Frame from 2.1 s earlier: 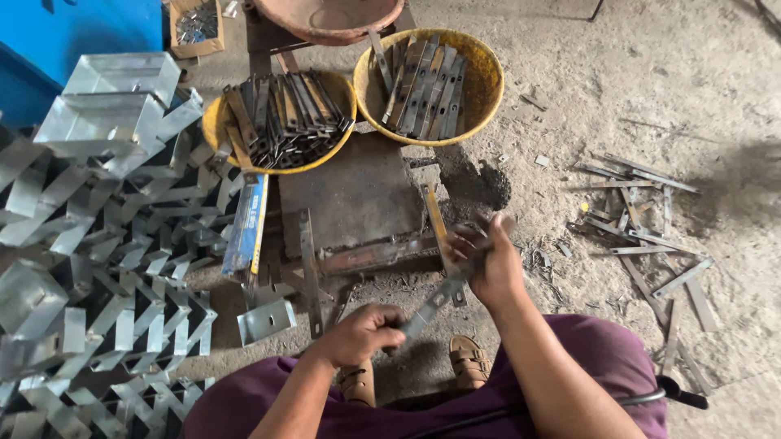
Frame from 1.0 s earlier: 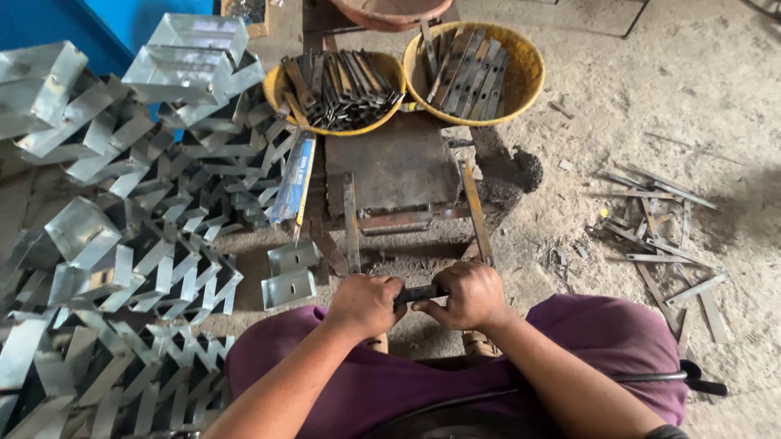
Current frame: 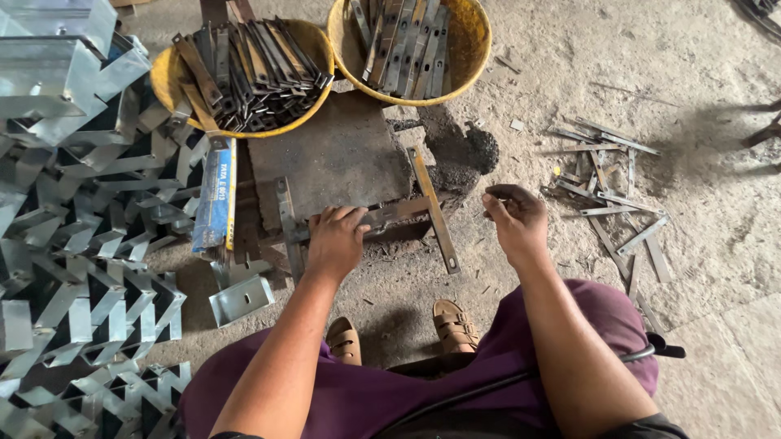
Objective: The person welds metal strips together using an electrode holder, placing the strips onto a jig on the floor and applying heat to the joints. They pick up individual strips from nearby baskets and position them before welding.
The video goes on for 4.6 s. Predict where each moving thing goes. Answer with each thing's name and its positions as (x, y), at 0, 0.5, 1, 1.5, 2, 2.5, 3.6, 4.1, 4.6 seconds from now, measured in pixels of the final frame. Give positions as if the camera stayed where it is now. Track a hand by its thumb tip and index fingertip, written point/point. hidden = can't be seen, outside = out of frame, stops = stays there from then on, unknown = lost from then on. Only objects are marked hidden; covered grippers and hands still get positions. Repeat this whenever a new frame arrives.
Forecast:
grey metal strip with holes: (290, 234) (290, 234) (290, 234) (301, 244) (303, 244) (295, 239) stops
black electrode holder with cable: (666, 349) (666, 349) hidden hidden hidden hidden (577, 225) (477, 240) (480, 245)
left hand: (366, 224)/(364, 209) (367, 228)/(365, 211) (362, 224)/(361, 197) (324, 241)/(321, 199) (324, 241)/(323, 199) (345, 250)/(338, 207) (375, 260)/(362, 213) stops
right hand: (487, 199)/(488, 192) (481, 201)/(481, 195) (472, 203)/(474, 195) (421, 215)/(409, 187) (421, 215)/(406, 190) (500, 208)/(513, 172) (548, 207)/(561, 193) (450, 261)/(478, 215) (451, 261)/(473, 214)

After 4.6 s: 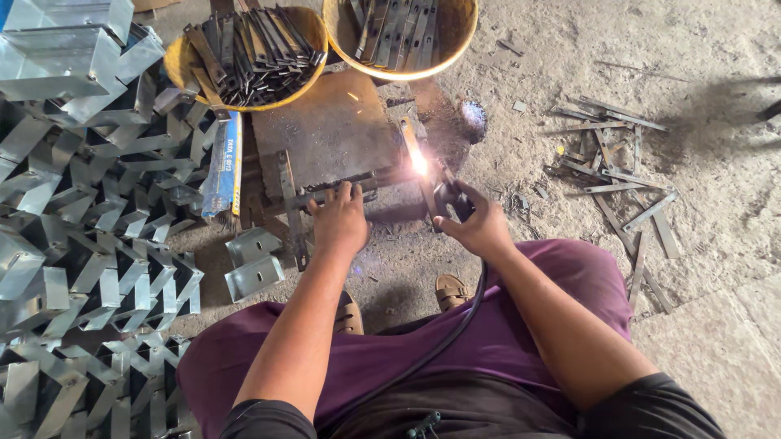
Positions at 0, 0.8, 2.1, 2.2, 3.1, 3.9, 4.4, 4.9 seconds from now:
black electrode holder with cable: (456, 199) (457, 196) (456, 197) (455, 196) (456, 174) (302, 237) (301, 230) (311, 227)
left hand: (364, 222)/(354, 185) (366, 220)/(354, 179) (366, 219)/(356, 179) (366, 219)/(356, 179) (361, 227)/(354, 176) (365, 212)/(361, 167) stops
right hand: (437, 223)/(460, 180) (436, 218)/(453, 182) (438, 220)/(456, 179) (438, 219)/(456, 178) (466, 178)/(459, 146) (311, 248)/(299, 207) (302, 242)/(300, 205) (308, 235)/(309, 208)

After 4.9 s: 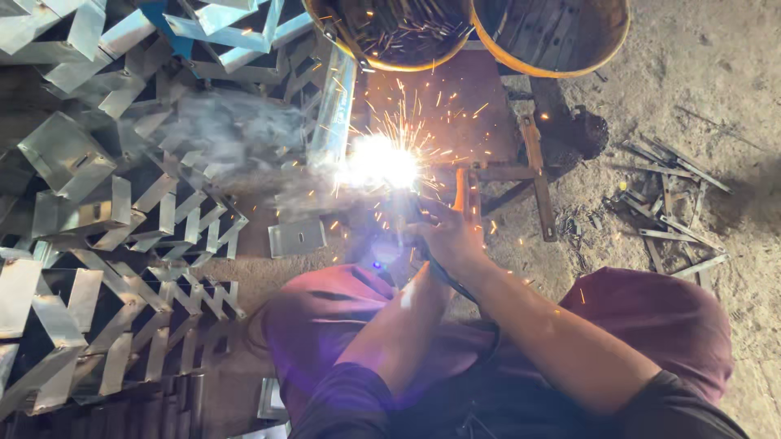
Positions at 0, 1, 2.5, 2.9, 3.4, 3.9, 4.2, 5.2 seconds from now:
dark flat metal strip: (470, 172) (465, 172) (466, 192) stops
black electrode holder with cable: (409, 219) (408, 215) (681, 232) (608, 217) (600, 219) (664, 218) (646, 217) (675, 239)
thin welding electrode rod: hidden hidden hidden hidden hidden (353, 256) (336, 304) (542, 251)
left hand: (443, 224)/(467, 173) (433, 229)/(466, 172) (455, 207)/(454, 175) (312, 193)/(303, 200) (341, 199)/(329, 203) (350, 329)/(330, 322) (296, 334)/(282, 337) (569, 227)/(572, 236)
right hand: (406, 227)/(408, 199) (420, 217)/(423, 188) (702, 224)/(677, 214) (588, 247)/(605, 208) (577, 252)/(594, 210) (643, 229)/(656, 228) (622, 230)/(636, 226) (657, 251)/(672, 246)

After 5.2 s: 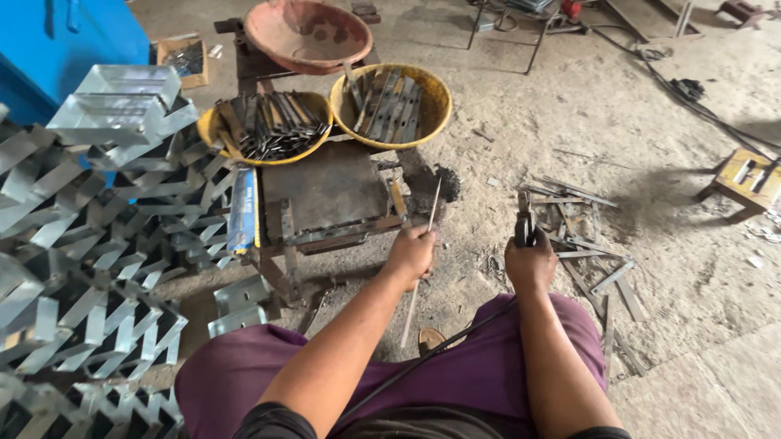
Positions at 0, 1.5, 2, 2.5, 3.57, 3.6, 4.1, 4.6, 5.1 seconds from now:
dark flat metal strip: (345, 232) (345, 232) (345, 232) (346, 229) (299, 182) (298, 183) (305, 172) (307, 166) (303, 171)
rusty yellowish metal strip: (400, 213) (400, 213) (400, 213) (404, 222) (258, 160) (257, 160) (281, 145) (285, 136) (275, 151)
grey metal strip with holes: (290, 249) (290, 249) (290, 249) (287, 251) (344, 221) (343, 221) (346, 224) (342, 218) (339, 217)
black electrode holder with cable: (525, 223) (486, 234) (463, 243) (507, 238) (477, 229) (475, 230) (455, 241) (440, 251) (441, 246)
thin welding electrode rod: (422, 259) (424, 224) (403, 197) (463, 172) (411, 195) (410, 195) (386, 206) (383, 214) (374, 208)
left hand: (435, 234)/(441, 240) (379, 245)/(386, 237) (343, 200)/(341, 197) (368, 236)/(366, 216) (308, 188)/(303, 175) (308, 189)/(302, 175) (322, 188)/(319, 177) (322, 184)/(318, 173) (316, 181)/(311, 171)
right hand: (514, 236)/(528, 230) (483, 246)/(487, 232) (457, 257)/(455, 234) (504, 226)/(508, 227) (457, 251)/(487, 213) (454, 253)/(484, 214) (435, 263)/(463, 223) (425, 274)/(447, 227) (422, 268)/(445, 223)

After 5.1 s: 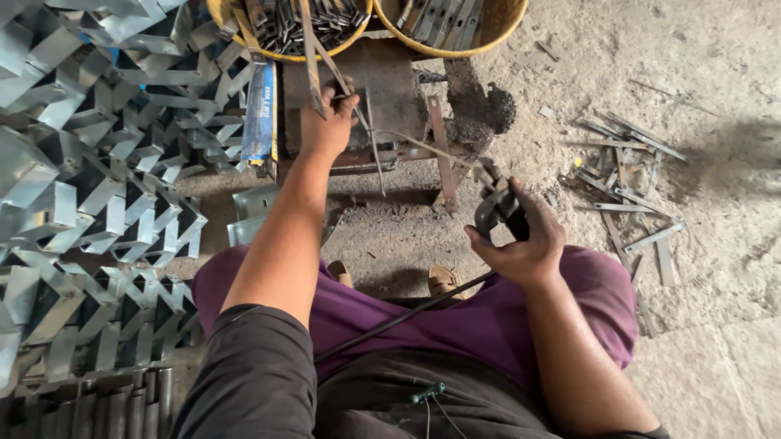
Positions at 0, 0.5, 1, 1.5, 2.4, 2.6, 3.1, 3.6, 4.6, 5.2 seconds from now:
dark flat metal strip: (342, 83) (342, 82) (338, 74) (343, 73) (339, 72) (338, 73) (342, 71) (344, 75) (348, 73) (366, 113)
rusty yellowish metal strip: (310, 51) (315, 45) (315, 45) (321, 44) (316, 45) (314, 46) (323, 47) (324, 51) (324, 45) (444, 150)
grey metal strip with holes: (376, 144) (373, 147) (372, 142) (374, 143) (375, 144) (373, 143) (376, 143) (377, 146) (385, 147) (270, 87)
black electrode holder with cable: (502, 209) (517, 200) (500, 208) (497, 210) (481, 215) (481, 215) (486, 213) (490, 215) (516, 203) (577, 201)
thin welding electrode rod: (427, 148) (430, 141) (426, 141) (425, 148) (423, 159) (420, 156) (428, 158) (432, 162) (465, 126) (529, 125)
left hand: (356, 97)/(352, 84) (360, 99)/(356, 87) (357, 96)/(353, 86) (362, 96)/(358, 82) (357, 99)/(351, 83) (356, 98)/(351, 84) (359, 97)/(351, 86) (359, 98)/(342, 92) (357, 93)/(352, 86) (348, 120)/(382, 113)
right hand: (472, 229)/(514, 182) (483, 219)/(524, 182) (468, 229)/(513, 189) (469, 228)/(513, 189) (455, 237)/(492, 185) (456, 235)/(493, 184) (459, 236)/(496, 184) (465, 233)/(497, 183) (478, 212)/(528, 174) (543, 203)/(578, 188)

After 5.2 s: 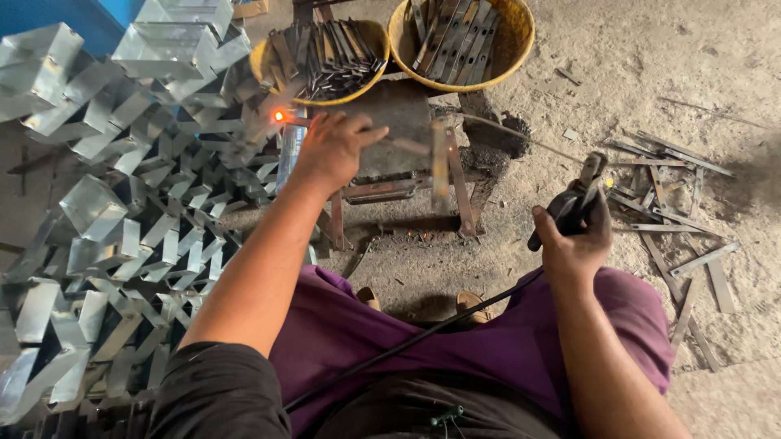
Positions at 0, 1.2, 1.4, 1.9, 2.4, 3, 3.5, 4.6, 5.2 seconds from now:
dark flat metal strip: (364, 134) (358, 111) (358, 110) (357, 107) (357, 107) (357, 105) (354, 124) (702, 179) hidden
rusty yellowish metal strip: (439, 163) (399, 175) (398, 176) (399, 175) (400, 174) (399, 174) (407, 165) (701, 155) hidden
grey metal strip with holes: (276, 117) (335, 87) (337, 88) (334, 85) (337, 85) (338, 83) (312, 85) (711, 209) hidden
black electrode holder with cable: (571, 205) (501, 223) (501, 221) (502, 221) (500, 220) (498, 223) (637, 207) (653, 375) hidden
thin welding electrode rod: (519, 135) (444, 174) (446, 173) (449, 174) (447, 174) (444, 177) hidden (660, 289) hidden
left hand: (352, 142)/(383, 134) (382, 139)/(379, 138) (389, 132)/(384, 134) (385, 136)/(382, 134) (396, 132)/(386, 132) (390, 129)/(383, 131) (386, 136)/(381, 136) (515, 228)/(518, 210) (419, 230)/(420, 219)
right hand: (537, 208)/(573, 192) (475, 245)/(507, 195) (475, 243)/(508, 195) (477, 243)/(509, 193) (476, 246)/(507, 194) (475, 246)/(504, 194) (608, 202)/(631, 190) (652, 354)/(640, 363) (513, 166)/(524, 169)

